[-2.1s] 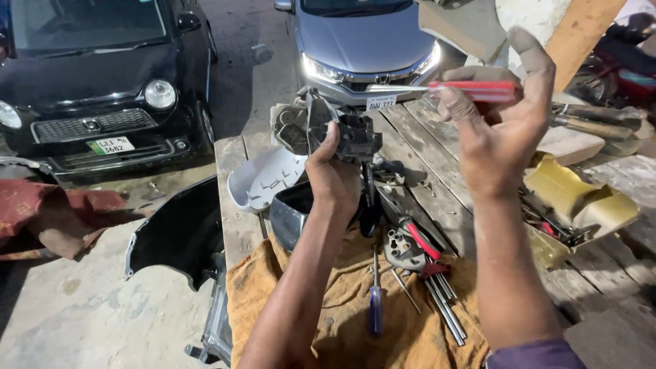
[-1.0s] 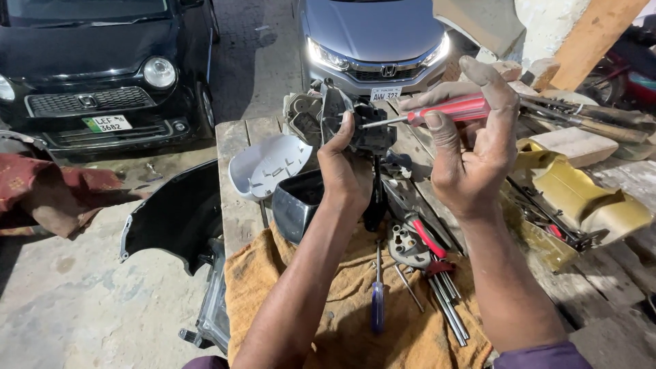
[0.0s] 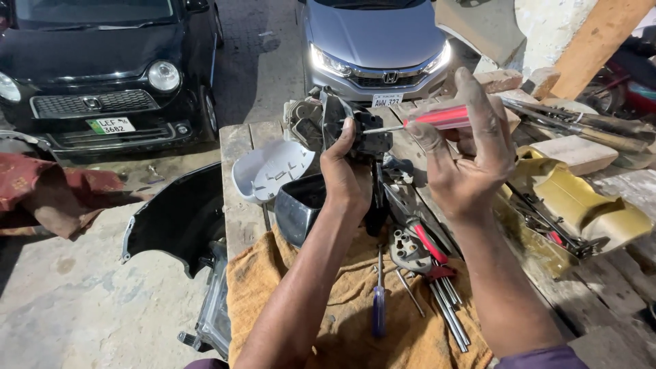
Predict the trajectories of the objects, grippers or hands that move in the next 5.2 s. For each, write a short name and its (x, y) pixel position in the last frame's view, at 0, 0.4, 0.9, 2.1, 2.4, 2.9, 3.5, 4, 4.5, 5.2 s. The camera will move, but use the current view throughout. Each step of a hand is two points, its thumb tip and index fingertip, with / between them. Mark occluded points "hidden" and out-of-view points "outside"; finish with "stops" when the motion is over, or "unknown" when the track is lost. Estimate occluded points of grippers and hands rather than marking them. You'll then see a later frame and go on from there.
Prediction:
red-handled screwdriver: (425, 122) (431, 117) (434, 123) (437, 124) (434, 122) (432, 120) (428, 128) (431, 129) (520, 96) (435, 208)
side mirror motor assembly with wiring: (340, 126) (343, 125) (347, 128) (350, 128) (350, 127) (347, 127) (348, 129) (351, 129) (355, 129) (381, 140)
left hand: (351, 122)/(357, 117) (354, 126)/(357, 116) (359, 126)/(364, 120) (362, 127)/(368, 120) (362, 127)/(366, 116) (361, 125)/(368, 118) (360, 128)/(366, 123) (364, 127)/(371, 126) (340, 118)/(363, 115) (362, 127)/(388, 132)
right hand: (422, 120)/(469, 81) (441, 115)/(469, 77) (433, 121)/(468, 78) (435, 113)/(477, 79) (434, 114)/(475, 82) (440, 118)/(455, 80) (440, 123)/(442, 105) (437, 128)/(446, 114) (492, 97)/(518, 84) (427, 104)/(425, 113)

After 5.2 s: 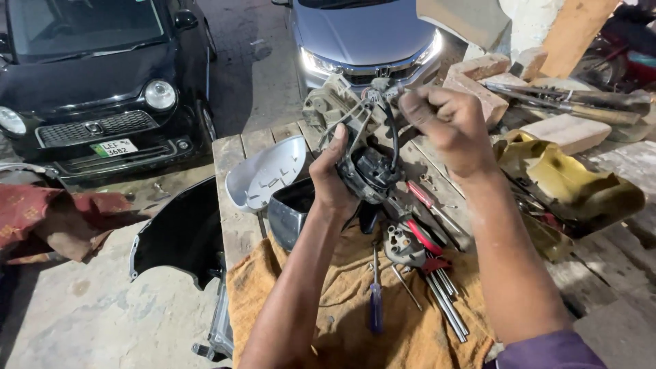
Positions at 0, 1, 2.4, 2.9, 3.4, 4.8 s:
side mirror motor assembly with wiring: (357, 138) (345, 135) (308, 118) (331, 122) stops
left hand: (337, 128)/(364, 130) (335, 123)/(355, 130) (300, 108)/(315, 99) (349, 121)/(344, 108) (354, 122)/(345, 111) (349, 121)/(339, 112)
right hand: (397, 99)/(397, 109) (388, 148)/(395, 139) (366, 163)/(364, 156) (387, 122)/(390, 110) (387, 124)/(387, 121) (383, 133)/(383, 125)

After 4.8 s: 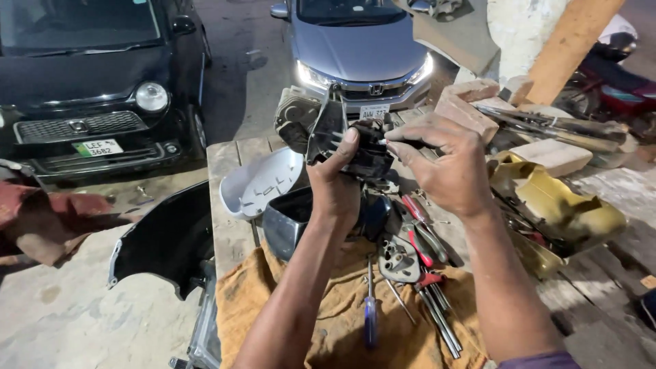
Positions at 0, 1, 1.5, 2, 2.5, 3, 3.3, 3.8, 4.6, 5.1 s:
side mirror motor assembly with wiring: (336, 133) (337, 132) (337, 133) (338, 131) (349, 136) (352, 135) (337, 127) (330, 131) (334, 123) (325, 124)
left hand: (358, 131)/(348, 123) (371, 133)/(356, 134) (365, 136)/(352, 132) (372, 136)/(357, 137) (383, 136)/(372, 137) (394, 153)/(383, 146) (379, 150)/(368, 143) (367, 153)/(362, 154) (375, 150)/(364, 144) (370, 145)/(359, 139)
right hand: (389, 146)/(390, 138) (402, 145)/(393, 142) (394, 147)/(389, 139) (387, 148)/(391, 144) (395, 153)/(400, 143) (395, 148)/(399, 125) (382, 146)/(387, 125) (372, 150)/(379, 136) (377, 149)/(385, 126) (373, 137)/(380, 124)

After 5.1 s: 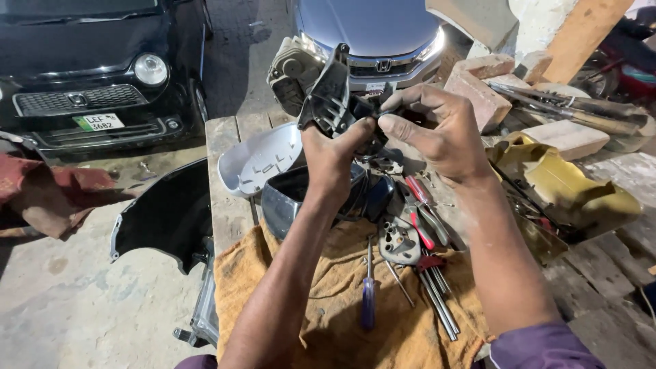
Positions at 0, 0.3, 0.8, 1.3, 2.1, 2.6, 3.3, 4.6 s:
side mirror motor assembly with wiring: (328, 97) (327, 97) (328, 93) (337, 93) (342, 97) (338, 100) (336, 106) (338, 94)
left hand: (376, 122)/(364, 115) (369, 111)/(356, 102) (367, 119)/(338, 94) (369, 125)/(327, 90) (369, 134)/(338, 87) (383, 124)/(368, 106) (366, 123)/(360, 104) (383, 127)/(367, 100)
right hand: (380, 112)/(388, 98) (381, 117)/(386, 111) (380, 120)/(390, 119) (381, 114)/(389, 115) (390, 126)/(391, 130) (387, 118)/(389, 113) (408, 103)/(413, 99) (398, 114)/(397, 117)

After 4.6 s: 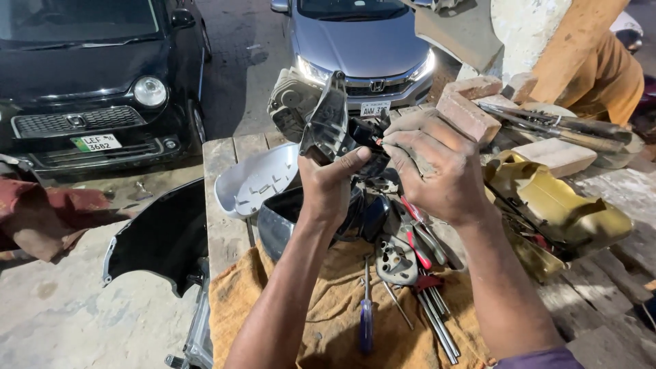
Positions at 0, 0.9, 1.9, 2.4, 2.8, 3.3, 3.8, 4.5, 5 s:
side mirror motor assembly with wiring: (328, 121) (330, 125) (333, 123) (337, 121) (329, 119) (331, 125) (332, 128) (364, 190) (363, 250)
left hand: (372, 152)/(357, 126) (374, 148)/(352, 122) (367, 153)/(325, 115) (360, 160)/(327, 120) (362, 155)/(330, 124) (371, 147)/(328, 118) (363, 136)/(349, 133) (363, 176)/(351, 191) (371, 274)/(335, 275)
right hand: (386, 140)/(385, 143) (383, 143)/(383, 145) (374, 145)/(381, 144) (367, 144)/(376, 150) (372, 144)/(376, 146) (386, 142)/(388, 139) (385, 140)/(390, 131) (421, 127)/(422, 127) (382, 223)/(383, 221)

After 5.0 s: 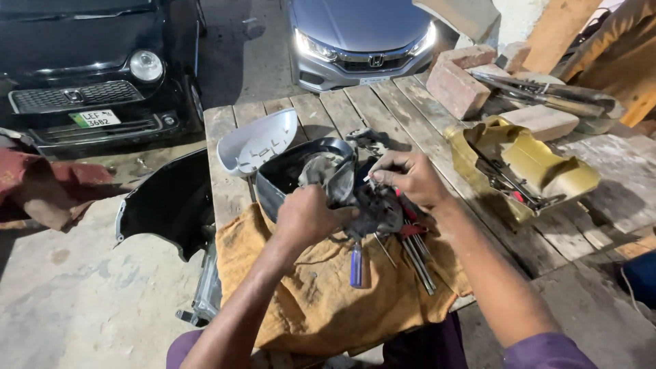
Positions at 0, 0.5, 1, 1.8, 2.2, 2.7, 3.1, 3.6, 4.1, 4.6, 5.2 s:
side mirror motor assembly with wiring: (354, 195) (360, 219) (363, 218) (365, 218) (365, 220) (364, 222) (363, 221) (364, 222) (364, 220) (367, 219) (370, 209)
left hand: (360, 215)/(329, 219) (366, 173)/(366, 168) (364, 172)/(360, 175) (364, 174)/(362, 177) (366, 177)/(366, 176) (362, 176)/(361, 178) (361, 174)/(359, 176) (359, 175)/(358, 178) (361, 178)/(359, 178) (377, 244)/(363, 203) (382, 230)/(372, 175)
right hand: (371, 171)/(372, 169) (376, 172)/(376, 168) (375, 174)/(377, 170) (373, 179)/(376, 174) (370, 179)/(374, 173) (369, 180)/(372, 173) (368, 182)/(369, 172) (372, 179)/(372, 174) (370, 179)/(372, 171) (373, 178)/(379, 170) (383, 191)/(383, 188)

